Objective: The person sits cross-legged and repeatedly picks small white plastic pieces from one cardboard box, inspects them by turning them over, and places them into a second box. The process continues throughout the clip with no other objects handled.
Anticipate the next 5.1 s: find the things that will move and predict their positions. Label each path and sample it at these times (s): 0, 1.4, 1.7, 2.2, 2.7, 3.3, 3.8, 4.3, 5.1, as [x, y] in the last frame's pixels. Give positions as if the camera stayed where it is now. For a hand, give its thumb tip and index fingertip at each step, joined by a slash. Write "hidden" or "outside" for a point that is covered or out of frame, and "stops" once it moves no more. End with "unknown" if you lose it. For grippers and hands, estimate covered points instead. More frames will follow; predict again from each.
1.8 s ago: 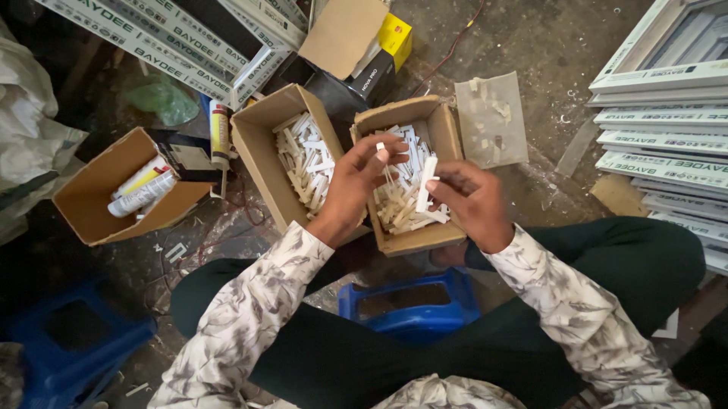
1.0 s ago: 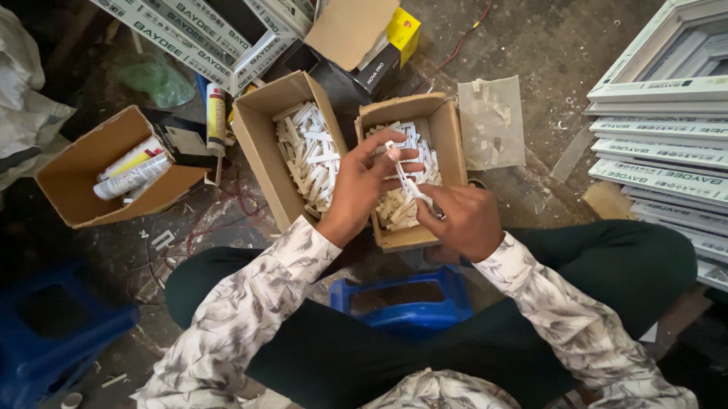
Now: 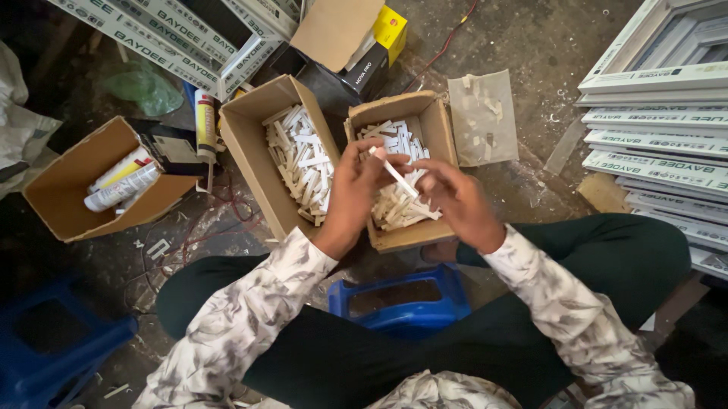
small white plastic strip: [396, 174] [390, 175] [395, 177] [396, 182] [380, 174] hidden hidden hidden hidden
left hand: [379, 155]/[384, 146] [378, 155]/[392, 159] [387, 157]/[397, 162] [388, 168]/[397, 171] [370, 151]/[380, 154] [326, 172]/[305, 163] [305, 176]/[276, 170] [302, 185]/[278, 178] [330, 192]/[308, 185]
right hand: [419, 184]/[410, 161] [411, 208]/[402, 177] [417, 203]/[405, 182] [418, 207]/[408, 187] [416, 201]/[409, 173] [448, 182]/[441, 156] [409, 227]/[376, 199] [403, 150]/[401, 126] [396, 219]/[383, 168]

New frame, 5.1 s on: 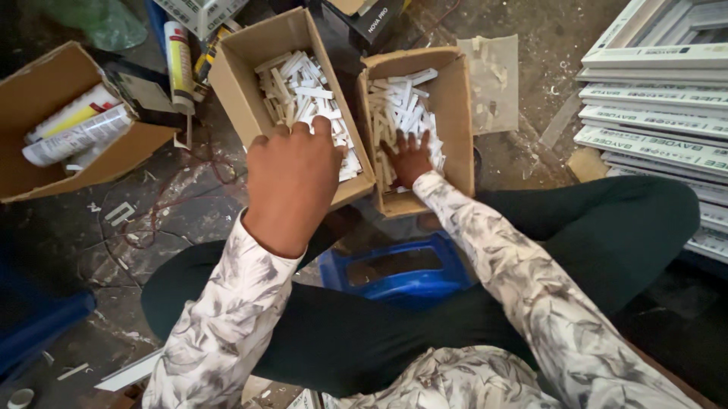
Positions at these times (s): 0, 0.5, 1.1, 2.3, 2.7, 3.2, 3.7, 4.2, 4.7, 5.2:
bunch of white plastic pieces: hidden hidden hidden [410, 122] [395, 144] [386, 133] [374, 129] [390, 142] [381, 139] [366, 124]
small white plastic strip: hidden hidden hidden hidden [456, 167] [434, 154] [447, 121] [436, 149] [431, 150] [459, 149]
left hand: [341, 152]/[317, 142] [343, 160]/[321, 148] [344, 160]/[324, 147] [422, 122]/[419, 101] [402, 139]/[416, 105] [403, 136]/[402, 97] [394, 134]/[389, 101] [426, 142]/[410, 118] [414, 132]/[397, 114] [397, 118]/[383, 100]
right hand: [387, 188]/[376, 133] [377, 120]/[381, 90] [367, 120]/[358, 96] [401, 162]/[415, 102] [457, 119]/[438, 96] [424, 125]/[407, 133] [440, 136]/[428, 128] [426, 162]/[428, 149] [425, 160]/[428, 141] [460, 141]/[435, 124]

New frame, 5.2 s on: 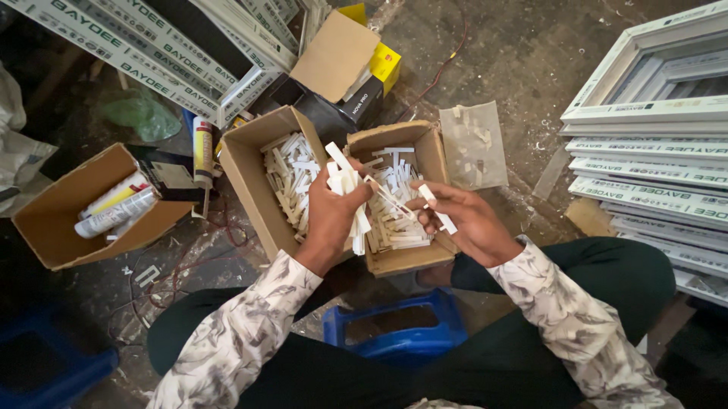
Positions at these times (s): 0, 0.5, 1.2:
bunch of white plastic pieces: [348, 193] [360, 196] [374, 210]
small white plastic strip: [437, 209] [422, 202] [418, 220]
left hand: [375, 186]/[362, 172] [386, 190]/[374, 178] [403, 202]/[391, 193]
right hand: [435, 202]/[414, 188] [423, 210]/[419, 194] [423, 236]/[416, 223]

